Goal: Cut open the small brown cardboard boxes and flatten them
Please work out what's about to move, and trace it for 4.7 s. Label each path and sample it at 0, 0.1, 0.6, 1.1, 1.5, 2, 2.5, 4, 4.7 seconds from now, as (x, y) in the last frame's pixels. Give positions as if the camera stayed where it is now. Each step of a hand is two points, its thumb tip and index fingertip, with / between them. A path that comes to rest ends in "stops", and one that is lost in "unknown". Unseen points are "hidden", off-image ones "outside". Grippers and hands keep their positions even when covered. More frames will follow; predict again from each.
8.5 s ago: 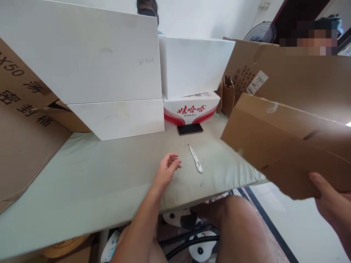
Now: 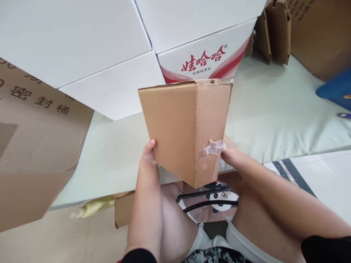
small brown cardboard box with clear tape: (185, 131) (183, 127) (191, 129) (190, 118) (187, 122) (190, 124) (166, 105) (168, 111) (176, 114)
white utility knife: (205, 131) (205, 131) (205, 131) (205, 131) (205, 131) (205, 131) (205, 131) (211, 117) (234, 113)
left hand: (153, 138)/(165, 135) (151, 134)/(163, 130) (162, 131)/(171, 129) (164, 126)/(172, 123) (164, 128)/(173, 126) (163, 129)/(175, 127) (146, 123)/(161, 115) (151, 131)/(155, 122) (153, 127)/(163, 122)
right hand: (207, 137)/(197, 128) (211, 135)/(199, 128) (216, 123)/(219, 127) (241, 120)/(223, 126) (219, 124)/(219, 132) (221, 122)/(219, 127) (210, 127)/(213, 122) (214, 124)/(206, 117) (219, 119)/(224, 124)

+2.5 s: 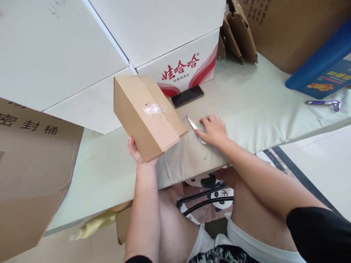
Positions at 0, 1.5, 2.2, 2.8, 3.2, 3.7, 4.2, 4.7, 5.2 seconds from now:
small brown cardboard box with clear tape: (148, 115) (153, 120) (160, 122) (183, 124) (181, 124) (169, 127) (166, 131) stops
white utility knife: (196, 130) (193, 121) (210, 115) (216, 105) (213, 108) (204, 114) (198, 137) (201, 152) (190, 151)
left hand: (131, 135)/(146, 125) (137, 141)/(142, 132) (139, 137)/(150, 131) (164, 134)/(161, 126) (157, 133)/(153, 127) (176, 151)/(175, 142) (181, 161)/(177, 143) (192, 167)/(181, 144) (189, 168)/(178, 145)
right hand: (196, 129)/(199, 124) (196, 126)/(190, 121) (197, 122)/(205, 126) (197, 120)/(207, 119) (195, 121)/(203, 121) (189, 124)/(194, 123) (196, 131)/(188, 124) (180, 144)/(180, 141) (173, 146)/(174, 142)

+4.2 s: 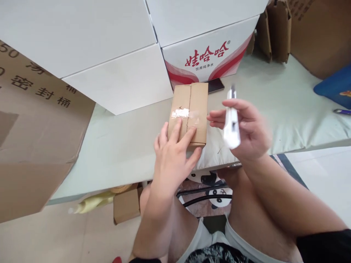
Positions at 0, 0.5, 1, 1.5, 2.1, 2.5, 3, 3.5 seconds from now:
small brown cardboard box with clear tape: (189, 115) (190, 118) (188, 118) (185, 118) (179, 117) (193, 114) (202, 115) (194, 117)
white utility knife: (231, 121) (233, 137) (217, 136) (213, 146) (243, 127) (232, 144) (227, 141) (222, 136)
left hand: (200, 147)/(198, 128) (209, 155)/(202, 130) (206, 156)/(199, 130) (195, 146)/(191, 128) (176, 136)/(170, 125) (190, 144)/(196, 136) (193, 143)/(196, 145) (169, 134)/(168, 135)
right hand: (231, 113)/(220, 107) (205, 128)/(205, 125) (196, 130)/(196, 126) (194, 136)/(193, 135) (222, 122)/(220, 116) (211, 133)/(200, 125) (216, 135)/(201, 120) (212, 134)/(203, 115)

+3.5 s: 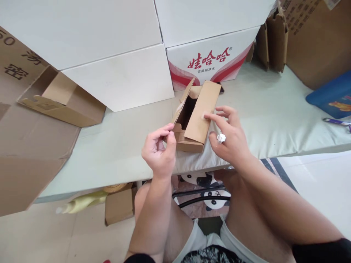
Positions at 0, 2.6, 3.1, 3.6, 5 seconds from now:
small brown cardboard box with clear tape: (196, 117) (205, 160) (177, 117) (189, 126) (168, 137)
left hand: (171, 132)/(169, 134) (155, 135)/(166, 129) (135, 122)/(147, 121) (153, 124)/(155, 121) (128, 132)/(138, 120)
right hand: (212, 135)/(204, 116) (234, 108)/(235, 117) (225, 120)/(222, 109) (214, 121)/(215, 110) (227, 110)/(231, 109)

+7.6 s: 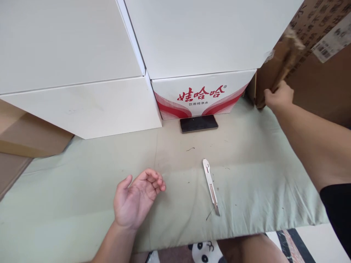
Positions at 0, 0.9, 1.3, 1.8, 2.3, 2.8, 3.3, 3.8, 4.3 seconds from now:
small brown cardboard box with clear tape: (280, 67) (273, 86) stops
small brown cardboard box: (30, 133) (30, 133) (30, 133) (14, 160) (124, 257) (155, 211) (156, 209) (134, 151) (163, 151)
white utility knife: (211, 186) (211, 186) (211, 186) (211, 186) (211, 186) (211, 186) (211, 186) (209, 184) (183, 212)
left hand: (134, 175)/(154, 181) (46, 209)/(77, 208) (1, 204)/(11, 206) outside outside/(39, 192) (96, 185)/(98, 177) (109, 181)/(125, 174) (58, 179)/(80, 167) (117, 206)/(118, 170)
right hand: (264, 89)/(271, 86) (234, 165)/(235, 164) (23, 155)/(12, 145) outside/(3, 186) outside (169, 232)/(156, 237) (190, 209)/(182, 193) (206, 179)/(207, 158) (178, 182)/(180, 178)

